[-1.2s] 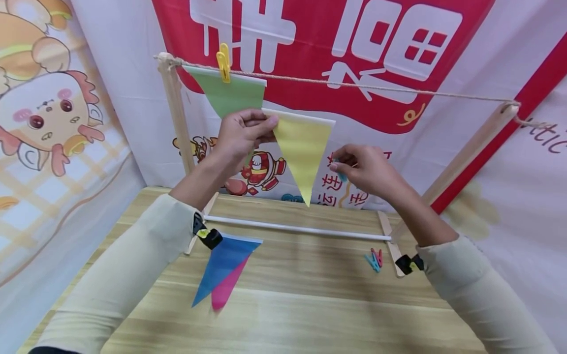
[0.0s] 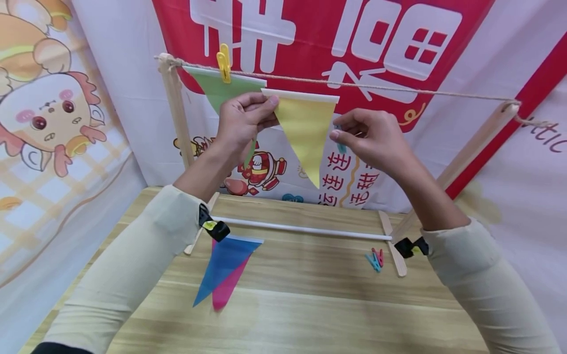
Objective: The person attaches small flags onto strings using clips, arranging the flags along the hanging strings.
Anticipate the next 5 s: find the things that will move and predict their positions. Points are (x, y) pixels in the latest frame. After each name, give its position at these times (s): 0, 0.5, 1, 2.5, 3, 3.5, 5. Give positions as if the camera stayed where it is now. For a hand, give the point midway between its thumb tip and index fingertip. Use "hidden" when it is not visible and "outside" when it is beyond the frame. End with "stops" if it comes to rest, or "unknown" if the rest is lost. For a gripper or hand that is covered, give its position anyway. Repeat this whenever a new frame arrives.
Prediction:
yellow triangular flag: (307, 125) (306, 120) (306, 118) (312, 115) stops
light blue clothespin: (341, 144) (335, 131) (326, 106) (319, 61) (314, 69) (310, 77) (312, 77)
left hand: (272, 96) (271, 90) (272, 88) (277, 86) (277, 85) (277, 85) (273, 89)
right hand: (326, 130) (322, 117) (314, 90) (318, 33) (310, 43) (304, 54) (311, 59)

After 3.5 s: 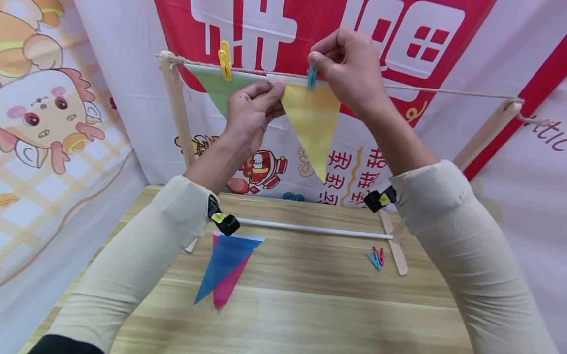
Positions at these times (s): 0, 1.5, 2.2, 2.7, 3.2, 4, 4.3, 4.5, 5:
left hand: (279, 83) (275, 87) (268, 98) (267, 98) (268, 102) (266, 106) (269, 110) (269, 112) (272, 121)
right hand: (306, 52) (314, 57) (323, 60) (326, 58) (322, 81) (326, 99) (327, 110) (329, 114) (328, 127)

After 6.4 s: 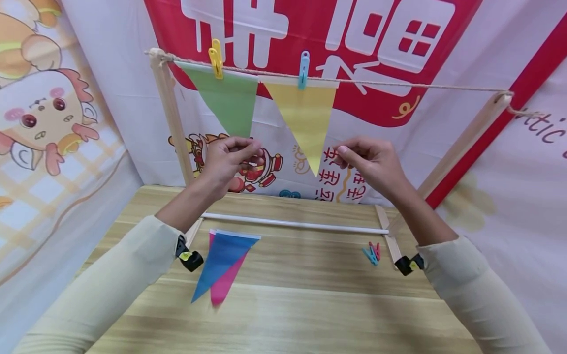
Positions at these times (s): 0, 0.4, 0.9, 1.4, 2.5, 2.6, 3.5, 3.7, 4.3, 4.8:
left hand: (256, 143) (253, 150) (250, 156) (247, 164) (244, 175) (245, 176) (246, 188) (245, 189) (239, 197) (234, 204)
right hand: (331, 150) (334, 156) (336, 166) (337, 174) (341, 190) (341, 191) (344, 202) (345, 204) (350, 214) (351, 221)

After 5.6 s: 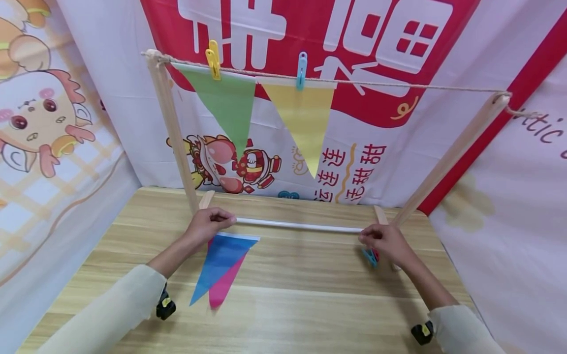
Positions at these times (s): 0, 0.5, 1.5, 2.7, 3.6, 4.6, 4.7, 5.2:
blue triangular flag: (221, 259) (221, 259) (223, 260) (225, 257) (237, 245) (251, 235) (251, 235) (261, 233)
light blue clothespin: (370, 257) (370, 257) (371, 260) (370, 259) (364, 259) (360, 256) (360, 256) (355, 244)
left hand: (231, 218) (228, 230) (224, 235) (226, 232) (242, 222) (248, 214) (249, 213) (256, 212)
right hand: (355, 236) (361, 248) (359, 255) (355, 250) (347, 252) (345, 253) (346, 253) (344, 247)

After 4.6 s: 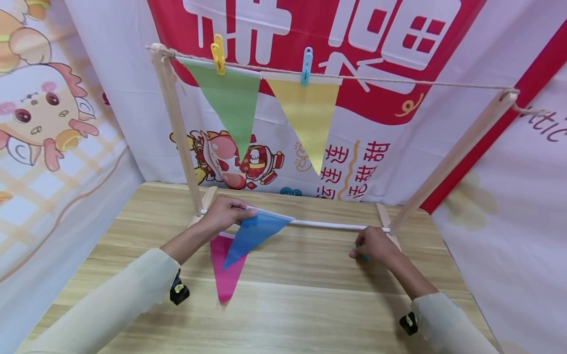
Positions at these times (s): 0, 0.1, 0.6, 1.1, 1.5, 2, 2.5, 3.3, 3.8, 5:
blue triangular flag: (254, 231) (254, 231) (264, 229) (270, 223) (282, 208) (286, 201) (293, 191) (307, 193) (320, 190) (347, 161)
light blue clothespin: (362, 254) (363, 254) (357, 241) (357, 231) (356, 222) (356, 212) (357, 204) (361, 191) hidden hidden
left hand: (251, 210) (252, 210) (259, 209) (263, 204) (269, 192) (276, 182) (281, 173) (293, 173) (304, 169) (325, 137)
right hand: (347, 250) (348, 251) (347, 244) (347, 233) (346, 222) (346, 213) (345, 207) (349, 194) (351, 187) (352, 158)

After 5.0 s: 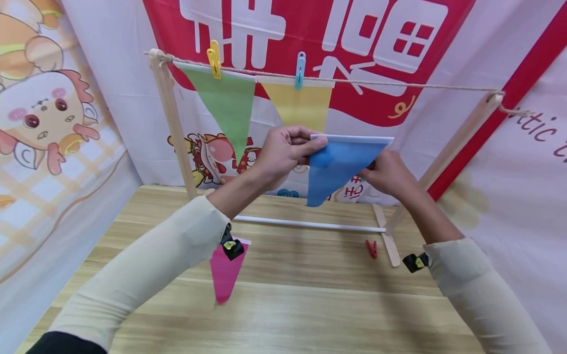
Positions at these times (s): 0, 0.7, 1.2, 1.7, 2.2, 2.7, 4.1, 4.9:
blue triangular flag: (340, 161) (346, 136) (348, 129) (361, 125) (354, 119) (353, 114) (357, 114) (355, 110)
light blue clothespin: hidden hidden hidden hidden (370, 151) (368, 160) (381, 61) (367, 71)
left hand: (319, 138) (326, 117) (329, 109) (339, 105) (335, 97) (333, 93) (337, 90) (333, 86)
right hand: (346, 158) (349, 151) (354, 141) (356, 131) (354, 145) (351, 156) (380, 34) (363, 45)

